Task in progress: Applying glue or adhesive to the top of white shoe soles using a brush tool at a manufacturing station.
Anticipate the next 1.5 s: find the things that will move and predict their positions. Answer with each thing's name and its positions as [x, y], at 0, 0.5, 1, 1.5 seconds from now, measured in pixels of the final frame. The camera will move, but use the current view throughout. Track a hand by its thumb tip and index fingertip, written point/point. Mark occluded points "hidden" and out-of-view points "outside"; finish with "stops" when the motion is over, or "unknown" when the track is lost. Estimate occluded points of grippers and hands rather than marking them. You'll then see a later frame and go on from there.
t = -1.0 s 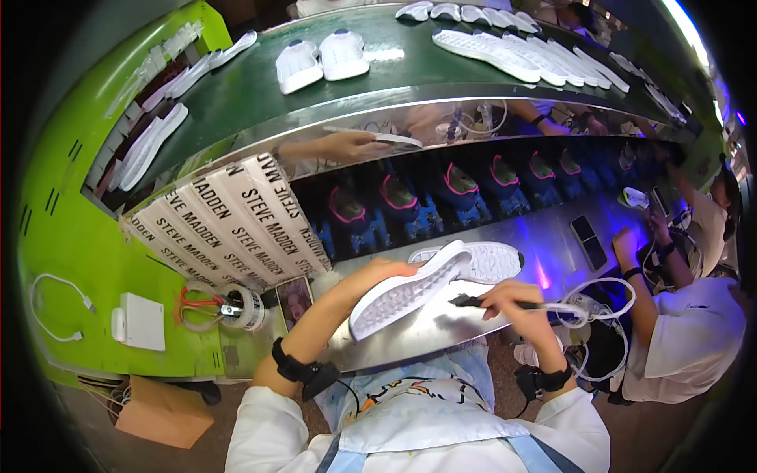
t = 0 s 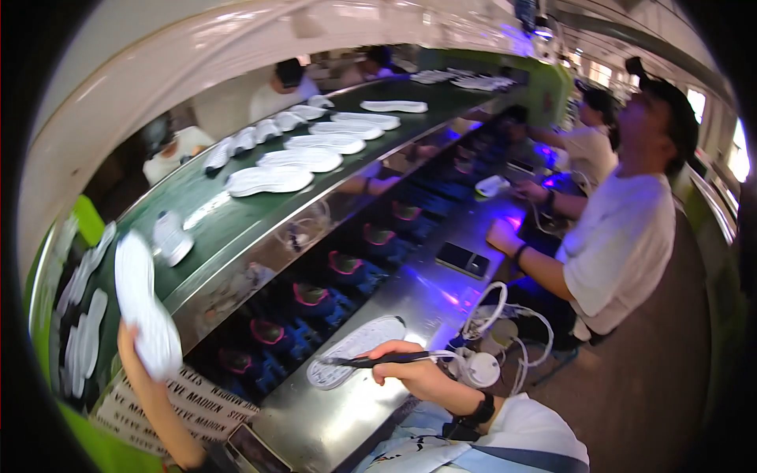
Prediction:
white shoe sole: [148, 307] [322, 389] [317, 390] [313, 391]
black glue brush with hose: [378, 358] [346, 424] [334, 429] [337, 394]
left hand: [131, 327]/[138, 310] [296, 405]/[322, 388] [281, 391]/[313, 381] [274, 392]/[304, 374]
right hand: [377, 371]/[367, 359] [345, 438]/[335, 430] [335, 445]/[321, 445] [342, 404]/[329, 396]

